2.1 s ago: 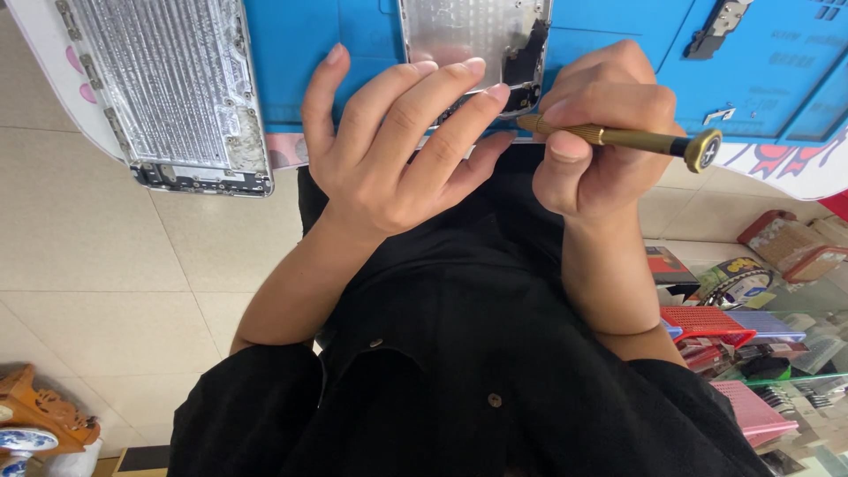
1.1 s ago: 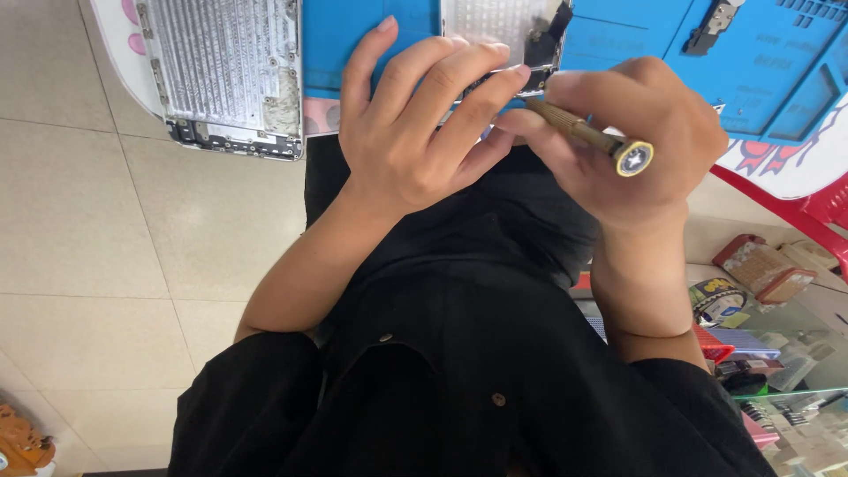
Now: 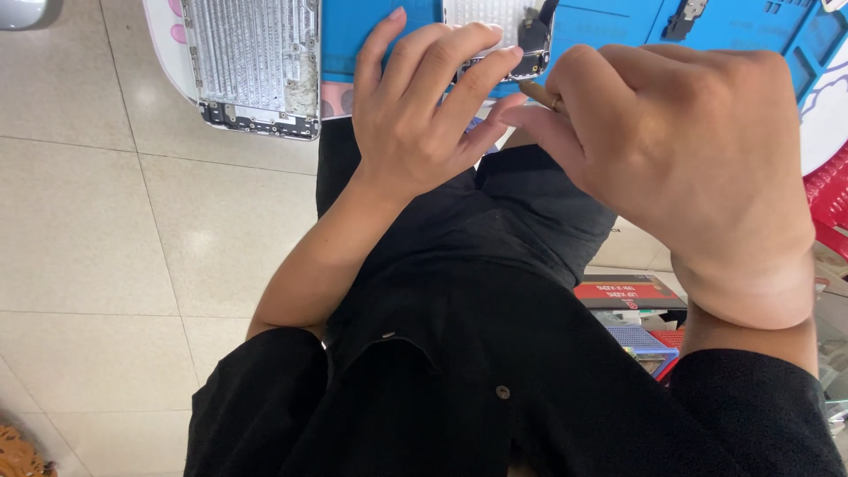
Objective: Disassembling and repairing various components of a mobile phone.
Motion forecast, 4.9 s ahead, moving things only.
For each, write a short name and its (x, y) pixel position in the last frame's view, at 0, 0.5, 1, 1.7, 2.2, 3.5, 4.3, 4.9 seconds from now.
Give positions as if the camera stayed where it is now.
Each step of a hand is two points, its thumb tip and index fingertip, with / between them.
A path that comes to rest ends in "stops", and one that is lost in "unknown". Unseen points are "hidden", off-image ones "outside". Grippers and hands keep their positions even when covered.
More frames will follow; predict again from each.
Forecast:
gold precision screwdriver: (546, 97) (551, 97) (555, 89) (586, 114) (734, 178) outside outside outside
left hand: (509, 89)/(510, 47) (501, 95)/(511, 50) (515, 89)/(517, 43) (525, 79)/(523, 47) (559, 97)/(547, 71) (737, 103)/(775, 68) (754, 129)/(749, 74) (743, 111)/(760, 75)
right hand: (523, 115)/(588, 105) (529, 110)/(587, 109) (527, 99)/(590, 98) (581, 114)/(606, 105) (702, 175)/(730, 170) outside outside/(847, 73) outside

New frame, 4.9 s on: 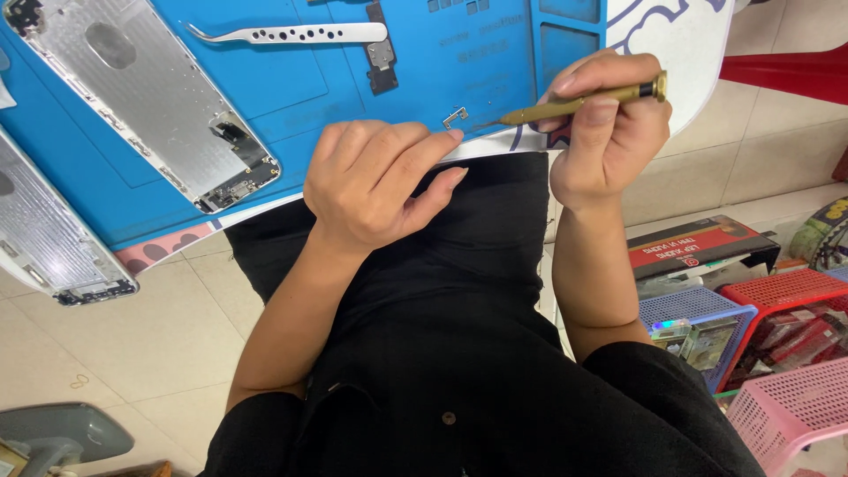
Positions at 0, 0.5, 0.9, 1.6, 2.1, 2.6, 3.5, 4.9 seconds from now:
gold precision screwdriver: (578, 106) (566, 134) (558, 135) (566, 140) (560, 138) (559, 139) (556, 139) (547, 142)
left hand: (464, 164)/(450, 135) (467, 165)/(450, 140) (465, 167)/(454, 153) (453, 173)/(439, 169) (456, 174)/(444, 162) (457, 173)/(445, 163) (461, 174)/(443, 164) (456, 180)/(428, 166)
right hand: (608, 98)/(577, 81) (591, 138)/(562, 119) (584, 139)/(555, 119) (604, 144)/(569, 125) (598, 147)/(565, 123) (593, 147)/(560, 120) (586, 153)/(557, 125) (573, 155)/(545, 122)

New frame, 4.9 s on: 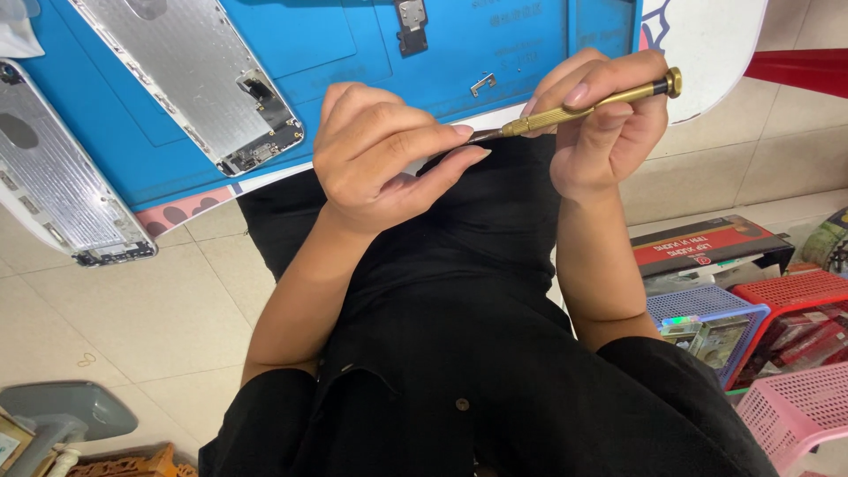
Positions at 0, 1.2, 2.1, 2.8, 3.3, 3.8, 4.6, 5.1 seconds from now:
gold precision screwdriver: (584, 109) (318, 143) (297, 138) (288, 153) (269, 169) (215, 186) (232, 202) (237, 203)
left hand: (485, 149)/(459, 131) (289, 155)/(238, 120) (275, 153)/(191, 122) (262, 155)/(190, 124) (268, 165)/(188, 129) (264, 170)/(191, 139) (275, 166)/(217, 134) (272, 169)/(217, 135)
right hand: (615, 120)/(582, 89) (283, 169)/(308, 128) (250, 145)/(276, 125) (234, 151)/(260, 136) (252, 163)/(232, 129) (234, 201)/(239, 186) (230, 213)/(233, 189) (238, 211)/(264, 213)

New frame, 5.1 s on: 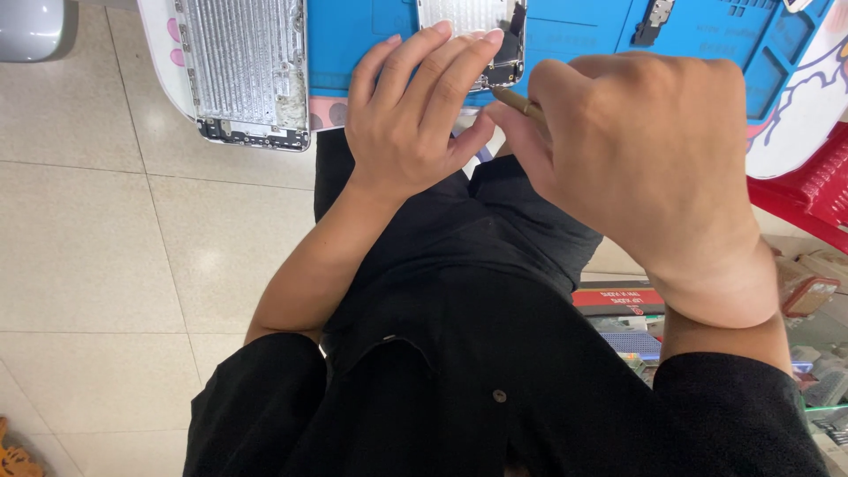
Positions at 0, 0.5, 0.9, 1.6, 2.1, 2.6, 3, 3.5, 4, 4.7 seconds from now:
gold precision screwdriver: (519, 103) (521, 109) (505, 102) (562, 117) (673, 182) (763, 167) (815, 127) (793, 116) (785, 114) (790, 133)
left hand: (484, 96)/(485, 37) (491, 95)/(487, 37) (486, 97)/(488, 34) (503, 84)/(495, 28) (584, 102)/(583, 62) (692, 91)/(717, 61) (689, 84)/(710, 54) (688, 81)/(706, 48) (688, 80)/(711, 48) (704, 115)/(721, 75)
right hand: (501, 115)/(561, 118) (500, 120)/(556, 114) (502, 108)/(546, 126) (538, 123)/(567, 105) (650, 179)/(670, 156) (756, 163)/(765, 151) (835, 127)/(804, 114) (806, 113)/(779, 105) (798, 109)/(775, 102) (834, 131)/(782, 125)

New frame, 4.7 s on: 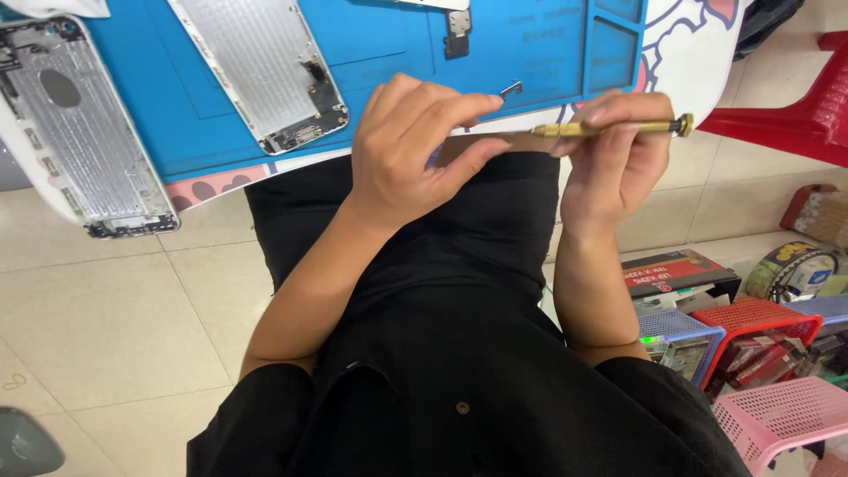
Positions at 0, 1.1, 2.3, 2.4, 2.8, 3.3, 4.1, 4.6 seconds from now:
gold precision screwdriver: (604, 129) (468, 213) (479, 205) stops
left hand: (504, 134)/(491, 102) (371, 210)/(343, 197) (392, 210)/(374, 202) (393, 210)/(375, 201) (397, 212)/(377, 202) stops
right hand: (634, 122)/(602, 119) (478, 228)/(476, 197) (484, 217)/(479, 187) (485, 214)/(479, 185) (484, 212)/(480, 186) (479, 211)/(474, 184) (491, 208)/(483, 188) (487, 207)/(480, 188)

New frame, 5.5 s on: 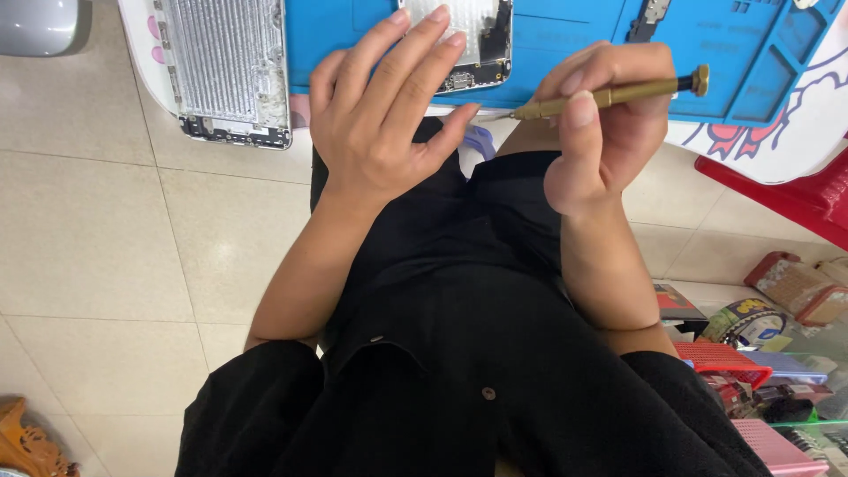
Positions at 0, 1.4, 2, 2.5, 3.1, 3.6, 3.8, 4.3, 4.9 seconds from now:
gold precision screwdriver: (604, 97) (522, 89) (485, 104) (483, 102) (488, 110) (476, 115) (485, 120) (503, 128) (835, 147)
left hand: (467, 93)/(452, 35) (464, 85)/(453, 25) (453, 93)/(452, 33) (466, 94)/(453, 35) (469, 101)/(455, 35) (455, 101)/(453, 38) (452, 104)/(452, 45) (466, 118)/(445, 69) (459, 121)/(453, 76)
right hand: (578, 94)/(591, 77) (458, 81)/(489, 68) (452, 112)/(482, 79) (472, 106)/(494, 87) (471, 123)/(505, 89) (464, 117)/(484, 118) (472, 124)/(488, 121) (477, 137)/(490, 126) (824, 153)/(846, 123)

